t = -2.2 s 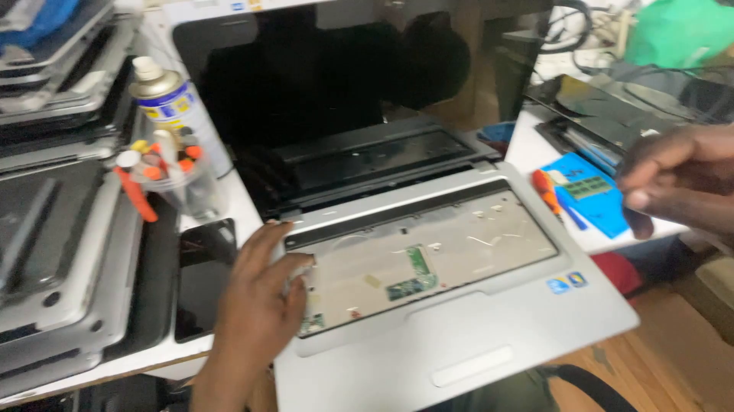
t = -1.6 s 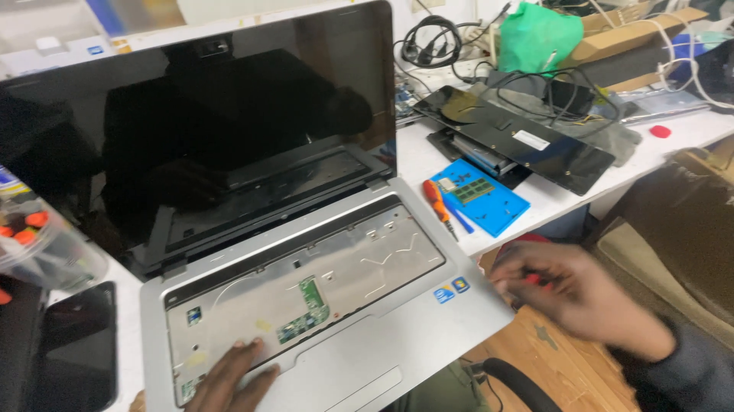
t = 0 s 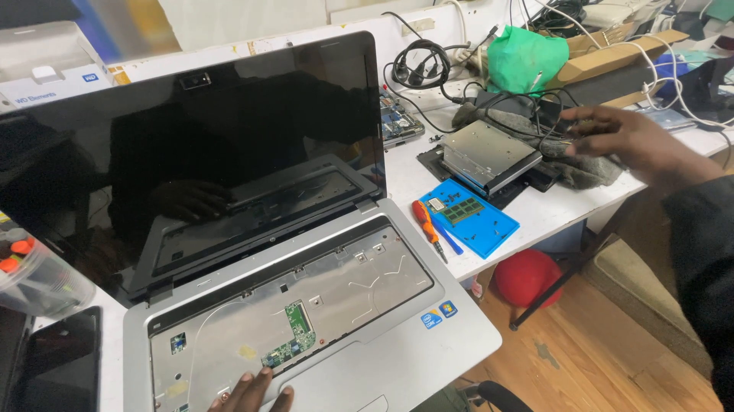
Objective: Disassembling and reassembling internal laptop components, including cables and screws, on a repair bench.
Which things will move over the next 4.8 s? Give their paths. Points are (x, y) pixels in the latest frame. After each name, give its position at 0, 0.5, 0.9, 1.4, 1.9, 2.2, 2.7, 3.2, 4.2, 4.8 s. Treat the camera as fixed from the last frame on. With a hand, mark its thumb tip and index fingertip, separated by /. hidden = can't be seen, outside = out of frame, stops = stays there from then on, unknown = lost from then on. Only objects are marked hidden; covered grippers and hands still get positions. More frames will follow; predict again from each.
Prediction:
silver laptop with keyboard removed: (270, 261) (285, 255) (279, 254) (287, 251) (285, 257) (281, 259) stops
black laptop keyboard with white label: hidden (492, 129) (485, 142) stops
left hand: outside/(287, 381) outside/(290, 387) outside/(267, 411) outside outside outside outside/(255, 372) outside outside/(253, 406) outside/(258, 404)
right hand: (573, 155)/(561, 118) (520, 192)/(532, 156) unknown

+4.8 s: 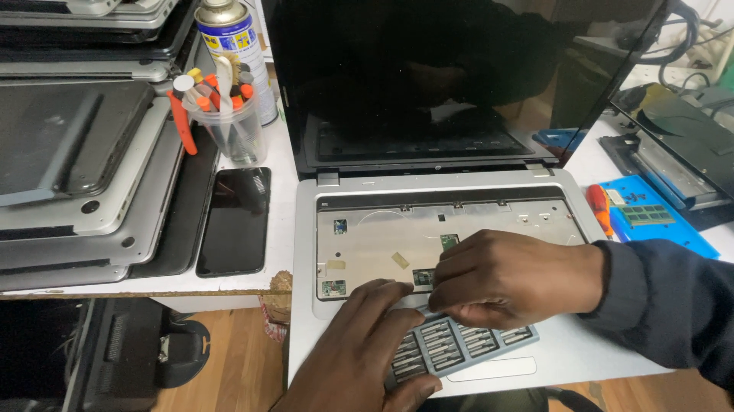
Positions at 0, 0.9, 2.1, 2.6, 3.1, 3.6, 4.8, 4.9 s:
blue-grey screwdriver bit tray: (456, 341) (457, 343) (125, 199) (34, 142) (10, 147) stops
small metal screwdriver bit: hidden hidden (504, 253) (477, 259) (352, 270) (355, 249) (339, 262) (337, 259)
left hand: (438, 381)/(423, 313) (439, 394)/(418, 321) (142, 229)/(82, 221) (54, 168)/outside (305, 286)/(300, 270) (312, 284)/(315, 266) (330, 261)/(331, 267) (317, 260)/(324, 274)
right hand: (441, 313)/(434, 312) (450, 300)/(448, 304) (521, 256)/(504, 259) (491, 262)/(467, 255) (360, 274)/(348, 276) (363, 247)/(352, 247) (349, 266)/(340, 264) (346, 263)/(339, 261)

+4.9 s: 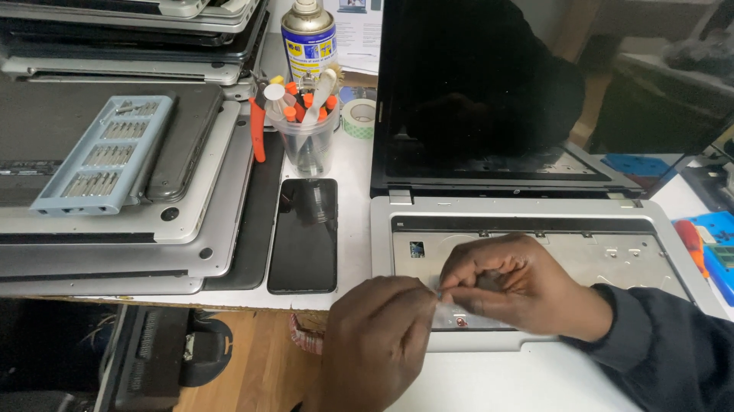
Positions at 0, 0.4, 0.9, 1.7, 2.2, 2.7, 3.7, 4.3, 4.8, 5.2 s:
small metal screwdriver bit: (439, 295) (417, 247) (415, 250) (415, 248) (414, 248) (413, 248) (414, 247) (417, 246) (421, 243) hidden
left hand: (421, 296)/(428, 312) (392, 306)/(406, 310) (389, 309)/(401, 312) (390, 307)/(402, 310) (391, 306)/(402, 311) (389, 307)/(403, 312) (388, 303)/(402, 309) (390, 304)/(403, 311) (393, 307)/(407, 313) (418, 253)/(429, 248)
right hand: (446, 299)/(438, 297) (425, 255)/(417, 245) (418, 254)/(414, 250) (419, 252)/(414, 249) (419, 252)/(414, 251) (421, 252)/(410, 249) (418, 249)/(412, 250) (420, 250)/(419, 249) (424, 246)/(417, 246) (533, 299)/(528, 292)

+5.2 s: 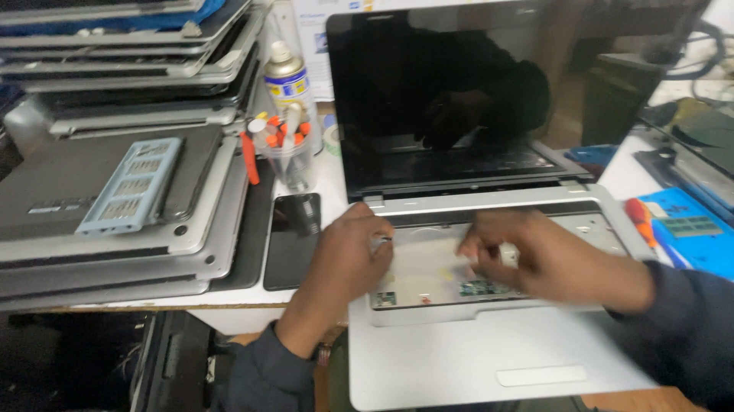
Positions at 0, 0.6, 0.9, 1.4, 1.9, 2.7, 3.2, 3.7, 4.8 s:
silver laptop with keyboard removed: (479, 201) (479, 201) (479, 201) (479, 201) (507, 211) (519, 210) (527, 210) (567, 221) (527, 214)
left hand: (384, 243)/(393, 238) (381, 241)/(391, 252) (379, 236)/(394, 246) (500, 337)/(494, 290) outside/(714, 365) unknown
right hand: (468, 266)/(466, 261) (591, 351)/(568, 323) (610, 356)/(585, 328) outside outside unknown

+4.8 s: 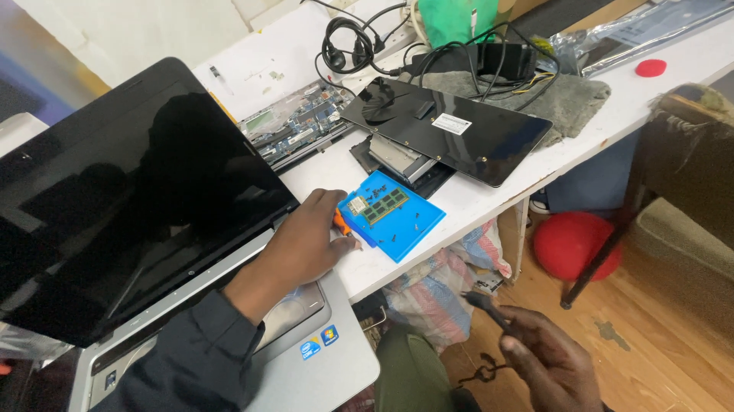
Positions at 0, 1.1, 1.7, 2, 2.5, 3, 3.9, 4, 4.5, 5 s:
silver laptop with keyboard removed: (189, 292) (189, 292) (189, 292) (189, 292) (173, 302) (121, 340) (81, 359) (104, 344) (176, 297) (178, 294)
orange-handled screwdriver: (342, 223) (330, 176) stops
blue plastic pry tool: (362, 235) (329, 215) (334, 189) stops
black charger cable with angled plug: (484, 306) (418, 308) (354, 212) (326, 217) (324, 221) (314, 227) stops
left hand: (354, 243)/(346, 198) (314, 219)/(328, 205) (241, 269)/(257, 235) outside/(160, 352) outside/(207, 389) outside outside outside outside/(48, 381) (91, 383)/(69, 349)
right hand: (503, 342)/(494, 312) (443, 336)/(430, 307) (370, 248)/(359, 199) (329, 235)/(321, 207) (323, 243)/(316, 221) (289, 265)/(301, 231) (290, 261)/(309, 237) (289, 264)/(308, 237) (298, 272)/(314, 234) (292, 273)/(310, 239)

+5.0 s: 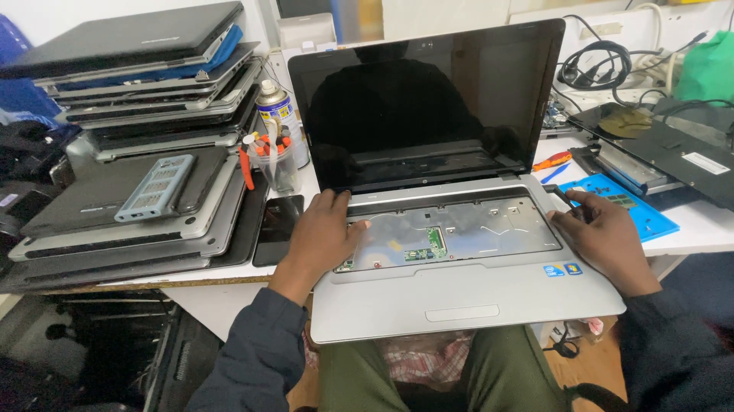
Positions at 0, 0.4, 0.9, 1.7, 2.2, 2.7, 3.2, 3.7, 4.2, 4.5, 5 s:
silver laptop with keyboard removed: (430, 191) (434, 189) (431, 190) (432, 190) (437, 190) (445, 191) (478, 178) (480, 175) (485, 177) (423, 186) (422, 184)
black charger cable with angled plug: (556, 191) (556, 191) (558, 183) (558, 183) (558, 183) (558, 183) (558, 183) (558, 183) (558, 183) (558, 183) (561, 175)
left hand: (364, 220)/(346, 192) (385, 210)/(366, 186) (354, 202)/(367, 195) (357, 204)/(372, 196) (365, 205)/(374, 196) (343, 194)/(316, 181) (350, 196)/(329, 185) stops
right hand: (554, 213)/(565, 196) (561, 212)/(569, 197) (573, 239)/(575, 214) (570, 246)/(570, 226) (606, 248)/(615, 236) (599, 282)/(566, 269) (620, 322)/(596, 289) (635, 322)/(593, 282) (638, 331)/(591, 285) (629, 252)/(603, 245) (646, 211)/(657, 160)

